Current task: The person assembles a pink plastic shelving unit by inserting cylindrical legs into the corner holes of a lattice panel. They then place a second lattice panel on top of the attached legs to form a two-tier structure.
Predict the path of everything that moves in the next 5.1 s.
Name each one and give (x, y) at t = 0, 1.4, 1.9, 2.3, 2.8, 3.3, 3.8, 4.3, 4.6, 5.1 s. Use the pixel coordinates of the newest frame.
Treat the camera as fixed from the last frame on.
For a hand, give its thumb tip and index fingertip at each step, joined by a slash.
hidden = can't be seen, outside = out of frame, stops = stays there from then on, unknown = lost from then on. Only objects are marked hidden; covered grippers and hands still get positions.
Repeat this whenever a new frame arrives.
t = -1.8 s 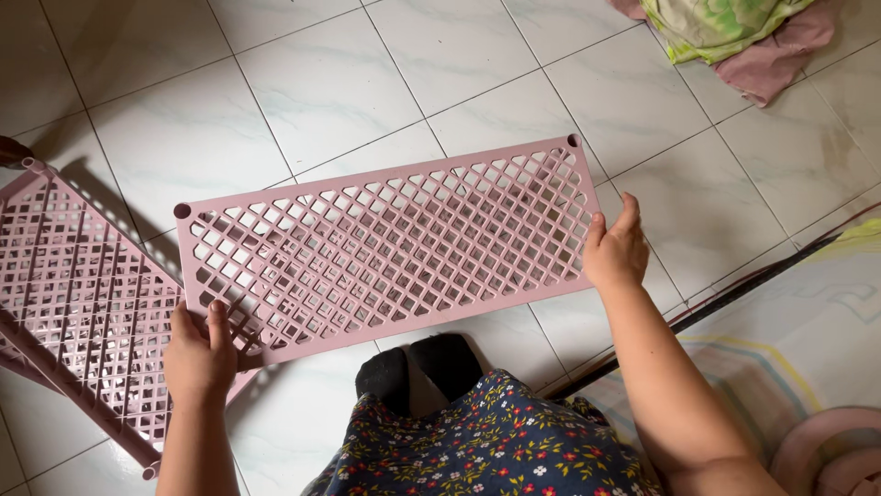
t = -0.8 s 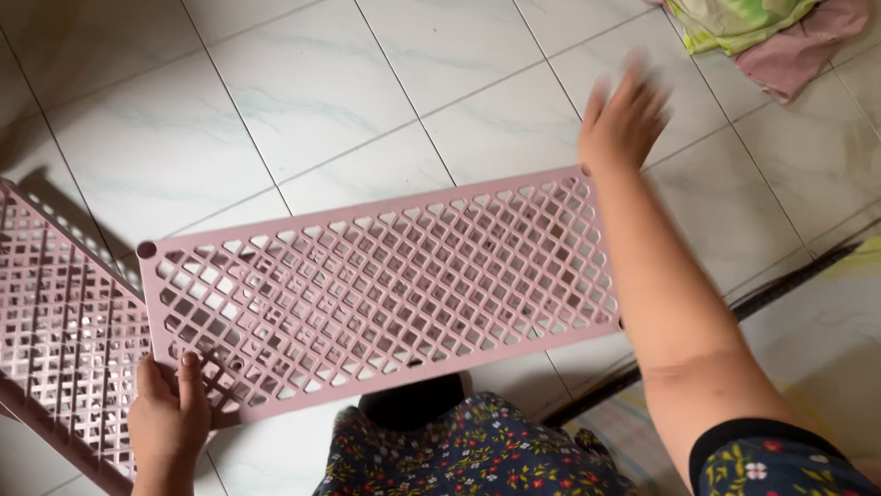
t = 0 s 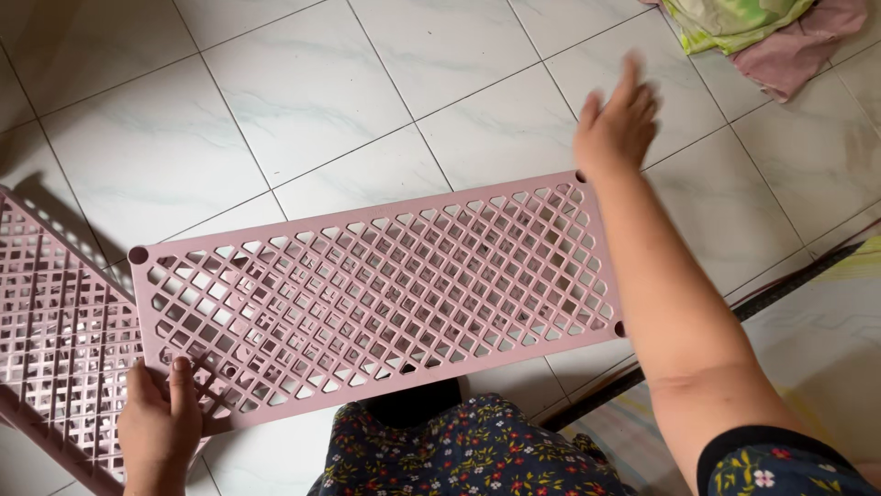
pink plastic lattice shelf panel: (380, 299) (382, 300) (380, 304) (381, 300) (380, 301) (379, 308) (375, 303) (449, 282) (466, 311) (493, 317)
left hand: (184, 361)/(168, 383) (186, 363)/(167, 373) (190, 362)/(170, 380) (193, 363)/(174, 382) (191, 362)/(168, 377) (194, 364)/(173, 377) (195, 359)/(176, 374) (216, 321)/(188, 309) (182, 325)/(192, 310) (197, 318)/(88, 304)
right hand: (597, 95)/(642, 51) (570, 111)/(615, 79) (549, 110)/(609, 62) (563, 91)/(637, 50) (577, 103)/(645, 59) (565, 132)/(620, 81) (566, 130)/(621, 79) (463, 244)/(479, 195) (412, 333)/(408, 282) (425, 337)/(429, 283)

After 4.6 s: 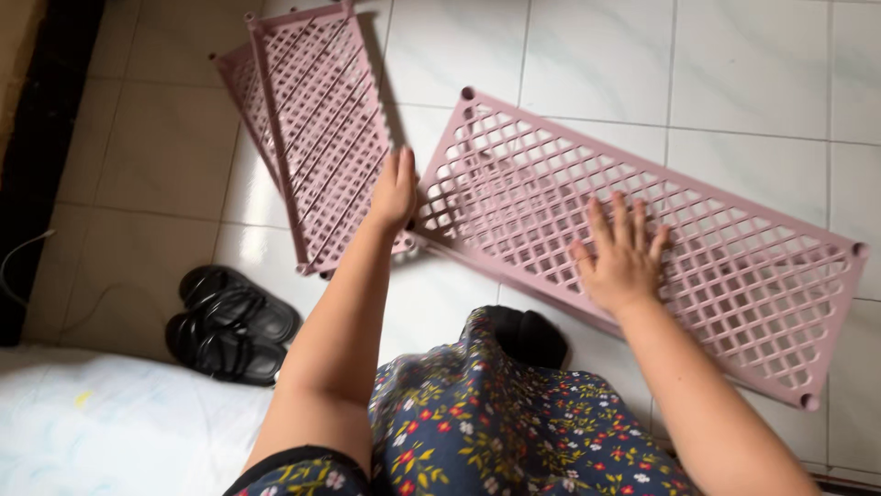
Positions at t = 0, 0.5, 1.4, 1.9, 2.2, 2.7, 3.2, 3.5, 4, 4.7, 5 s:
pink plastic lattice shelf panel: (633, 242) (660, 254) stops
left hand: (408, 150)/(407, 151) (473, 117)/(418, 70) (487, 179)/(459, 126) (494, 180)/(455, 124) (473, 183)/(437, 136) (478, 177)/(427, 126) (474, 189)/(436, 140) (472, 163)/(417, 113) (483, 158)/(432, 104) (470, 166)/(417, 114) (476, 164)/(427, 111)
right hand: (572, 242)/(590, 199) (585, 248)/(611, 205) (580, 248)/(599, 204) stops

